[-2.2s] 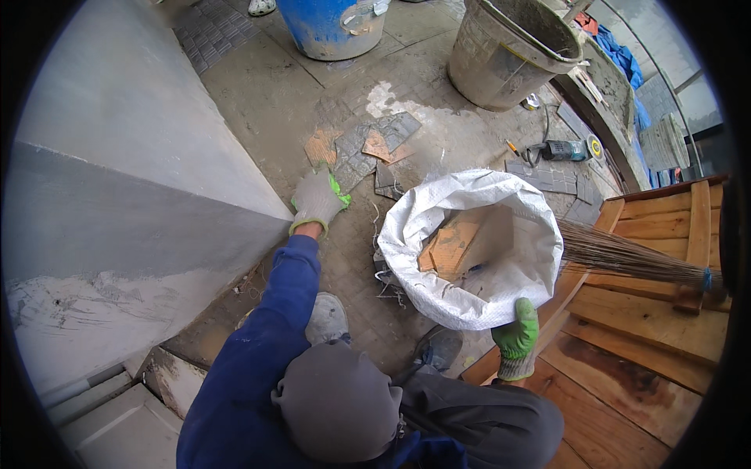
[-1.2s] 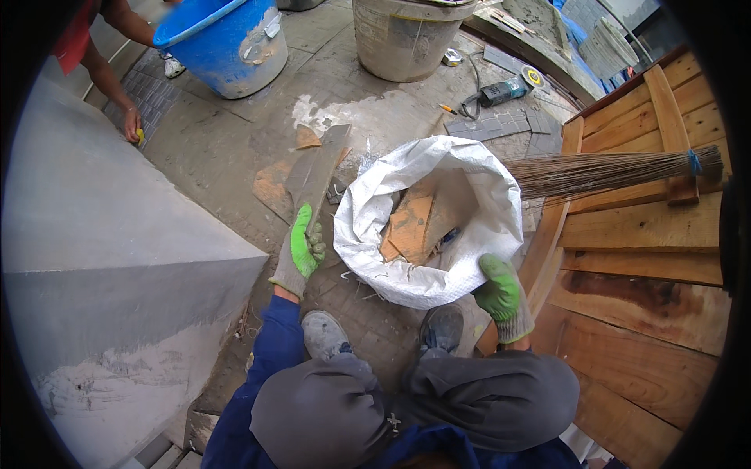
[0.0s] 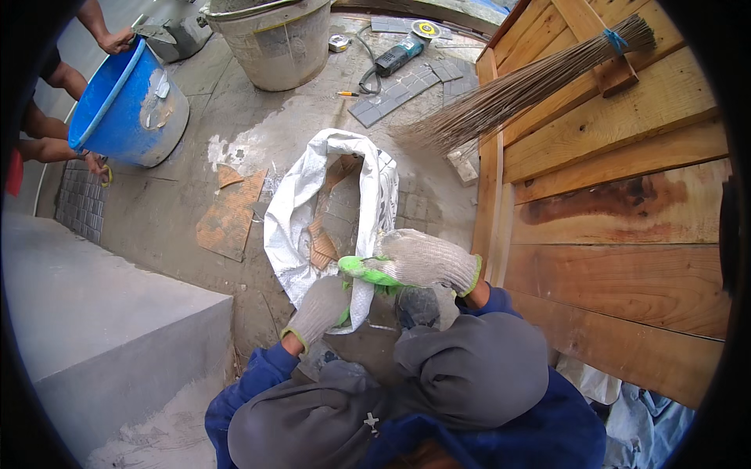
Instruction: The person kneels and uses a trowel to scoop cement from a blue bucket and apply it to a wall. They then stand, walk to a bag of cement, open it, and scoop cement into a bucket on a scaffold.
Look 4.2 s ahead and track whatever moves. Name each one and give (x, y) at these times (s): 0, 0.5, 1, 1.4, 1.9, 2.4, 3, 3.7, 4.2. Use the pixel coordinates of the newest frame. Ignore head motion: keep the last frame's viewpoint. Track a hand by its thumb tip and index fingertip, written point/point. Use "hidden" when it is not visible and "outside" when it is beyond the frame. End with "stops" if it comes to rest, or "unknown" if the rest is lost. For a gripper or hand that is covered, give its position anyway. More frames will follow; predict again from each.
white woven sack: (331, 223) (341, 211) (378, 194) (378, 198) (373, 203) (375, 204) (380, 208) (371, 207) (366, 211)
long grey tile piece: (340, 217) (344, 199) (354, 206) stops
left hand: (347, 290)/(340, 290) (356, 248)/(349, 250) (269, 244)/(262, 223) (288, 288)/(276, 277) (300, 298)/(289, 292) (305, 305)/(295, 295) (298, 227)/(292, 208) (283, 287)/(275, 280) (260, 206)/(254, 185)
right hand: (357, 261)/(381, 263) (402, 147)/(390, 147) (471, 116)/(458, 114) (476, 122)/(463, 120) (470, 138)/(453, 133) (478, 153)/(460, 148) (444, 182)/(428, 183) (457, 184)/(444, 173) (453, 198)/(435, 185)

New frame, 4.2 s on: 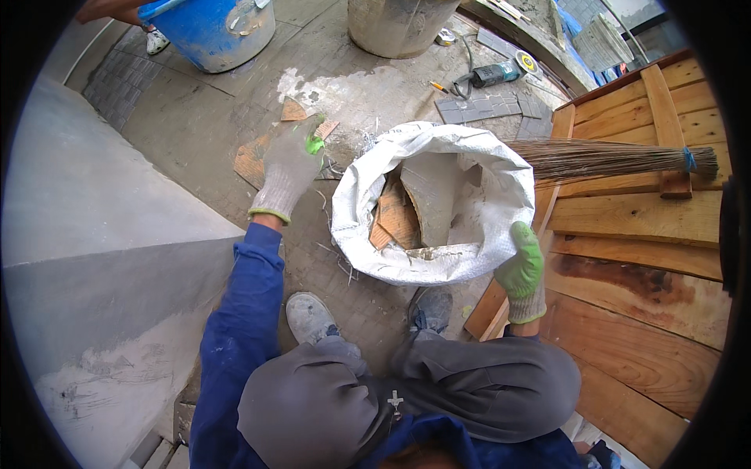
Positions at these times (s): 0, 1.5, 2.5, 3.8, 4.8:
white woven sack: (434, 204) (431, 200) (425, 201) (455, 207) (448, 207)
large orange tile piece: (256, 159) (256, 159) (287, 155) (431, 204) (437, 241)
small orange triangular tile shard: (293, 110) hidden (288, 141) (379, 186) (447, 188)
small dark grey tile shard: hidden hidden (287, 162) (374, 161) (473, 203)
left hand: (328, 155)/(328, 132) (312, 116)/(294, 107) (296, 147)/(273, 146) (383, 213)/(339, 174) (424, 206)/(404, 191)
right hand: (518, 226)/(504, 207) (508, 224)/(498, 211) (504, 220)/(493, 209) (460, 247)/(459, 240) (481, 250)/(481, 239)

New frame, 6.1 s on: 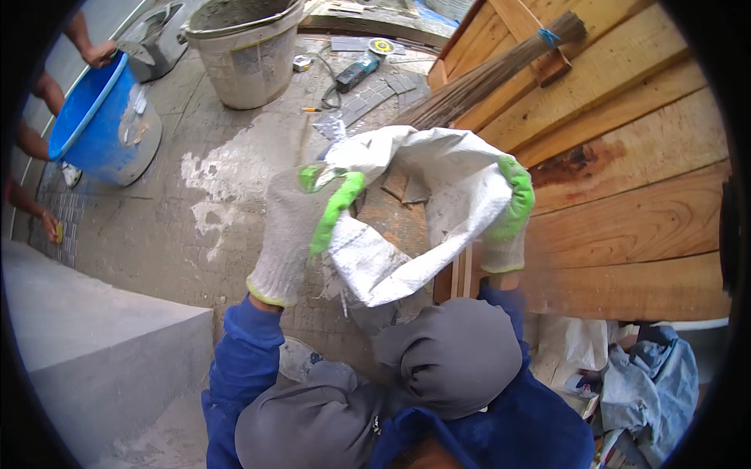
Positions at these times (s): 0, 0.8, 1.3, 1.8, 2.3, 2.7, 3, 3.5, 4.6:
white woven sack: (413, 211) (390, 254) (416, 239) (437, 219) stops
pointed trowel with yellow handle: hidden hidden (243, 353) (245, 355) (232, 196) (207, 212) (126, 186) (122, 201) (147, 197)
left hand: (352, 181)/(351, 181) (270, 288)/(260, 269) (263, 396)/(241, 394) (276, 394)/(262, 399) (297, 259)/(282, 254) (279, 303)/(263, 295) (288, 314)/(272, 299) (289, 327)/(273, 313) (283, 327)/(272, 317)
right hand: (494, 177)/(494, 162) (421, 183)/(416, 161) (422, 214)/(425, 205) (370, 224)/(371, 209) (270, 250)/(282, 256) (248, 209)/(250, 196) (153, 181)/(155, 173) (139, 185)/(139, 182) (180, 184)/(181, 174)

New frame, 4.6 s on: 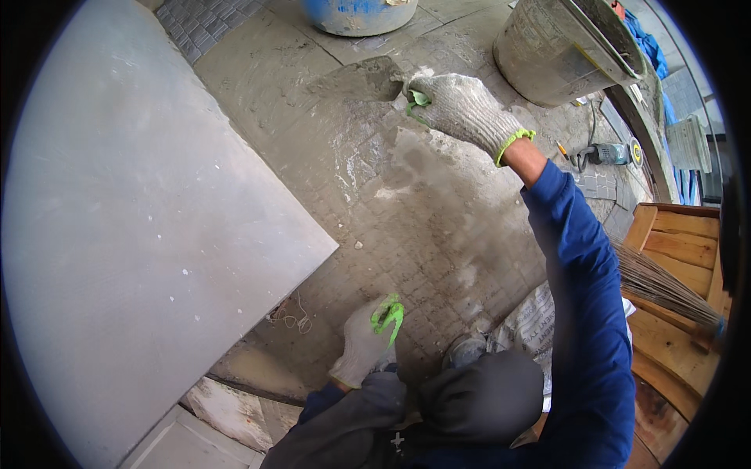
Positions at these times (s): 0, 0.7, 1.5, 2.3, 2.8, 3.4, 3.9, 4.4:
pointed trowel with yellow handle: (364, 80) (399, 286) (442, 220) (483, 232) (574, 313) hidden hidden hidden
left hand: (395, 316)/(391, 298) (426, 268)/(459, 270) (417, 277)/(408, 269) (448, 281)/(431, 270) (503, 462)/(463, 444) unknown
right hand: (419, 104)/(423, 93) (443, 318)/(445, 298) (499, 437)/(518, 397) (483, 399)/(490, 362) (443, 406)/(446, 385) outside outside outside

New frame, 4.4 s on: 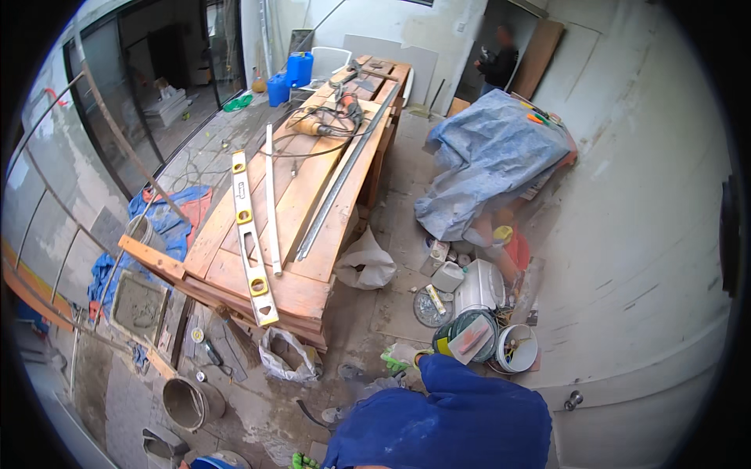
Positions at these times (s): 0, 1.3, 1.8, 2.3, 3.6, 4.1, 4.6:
pointed trowel with yellow handle: hidden hidden (322, 462) (238, 427) (116, 368) (112, 283) (104, 225)
left hand: (295, 444)/(301, 446) (373, 453)/(378, 453) (342, 456)/(346, 456) (266, 438)/(266, 439) (132, 385)/(133, 384) (111, 305)/(111, 306) (97, 244)/(99, 245)
right hand: (387, 358)/(387, 354) (390, 307)/(393, 311) (405, 328)/(406, 329) (390, 352)/(396, 350) (141, 264)/(143, 240) (146, 266)/(156, 248) (191, 260)/(194, 277)

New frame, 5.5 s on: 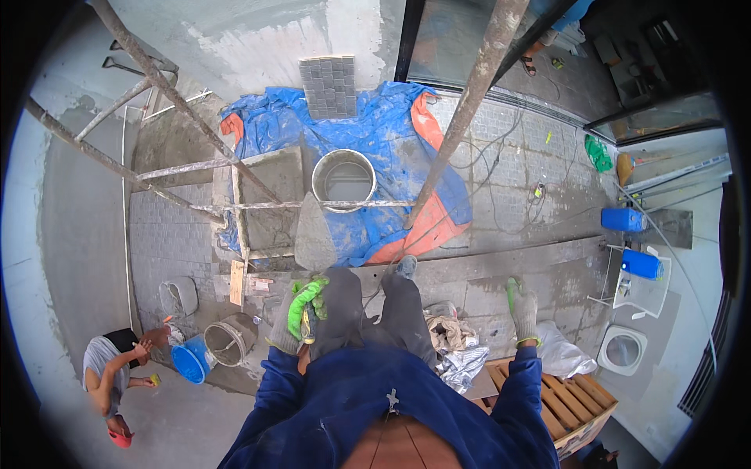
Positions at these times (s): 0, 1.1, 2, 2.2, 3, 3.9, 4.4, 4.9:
pointed trowel with yellow handle: (313, 240) (342, 172) (350, 181) (351, 181) (353, 183) (352, 176) (356, 181) (358, 181)
left hand: (312, 288)/(322, 282) (373, 238)/(373, 233) (390, 238)/(388, 244) stops
right hand: (508, 282)/(510, 280) (379, 195)/(381, 195) (364, 182)/(375, 181) (365, 179)/(374, 173) (361, 185)/(366, 180) (368, 173)/(367, 170) (367, 181)/(368, 175) (368, 183)/(369, 179)

